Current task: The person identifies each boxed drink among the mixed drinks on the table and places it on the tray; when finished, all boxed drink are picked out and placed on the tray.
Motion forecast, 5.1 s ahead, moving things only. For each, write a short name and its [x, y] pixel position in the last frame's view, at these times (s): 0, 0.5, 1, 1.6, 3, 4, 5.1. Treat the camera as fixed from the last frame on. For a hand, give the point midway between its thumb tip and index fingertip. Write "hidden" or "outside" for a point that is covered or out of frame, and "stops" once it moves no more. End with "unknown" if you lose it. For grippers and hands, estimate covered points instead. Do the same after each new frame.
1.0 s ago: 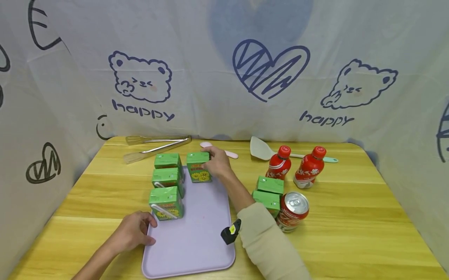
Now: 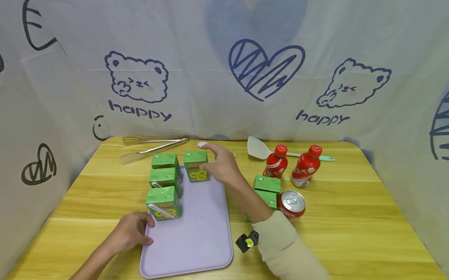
green drink carton: [267, 186] [267, 186] [267, 186] [267, 186] [266, 183] [253, 178] [209, 184]
right hand: [201, 155] [225, 163] [258, 171] [267, 180] [264, 179] [252, 170] [209, 174]

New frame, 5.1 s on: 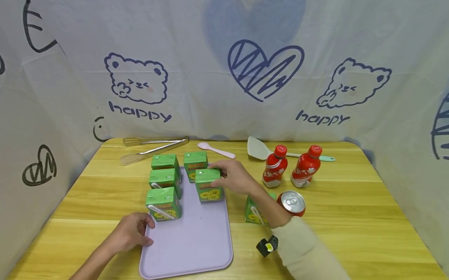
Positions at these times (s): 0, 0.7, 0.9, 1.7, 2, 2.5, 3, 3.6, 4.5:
green drink carton: [209, 185] [197, 184] stops
green drink carton with straw: [255, 212] [255, 212] [255, 212] [255, 212] [255, 212] [255, 212] [259, 207] [256, 207] [237, 206]
right hand: [209, 175] [196, 173] [196, 173] [215, 175] [233, 184] [254, 195] [254, 199] [249, 197] [230, 197]

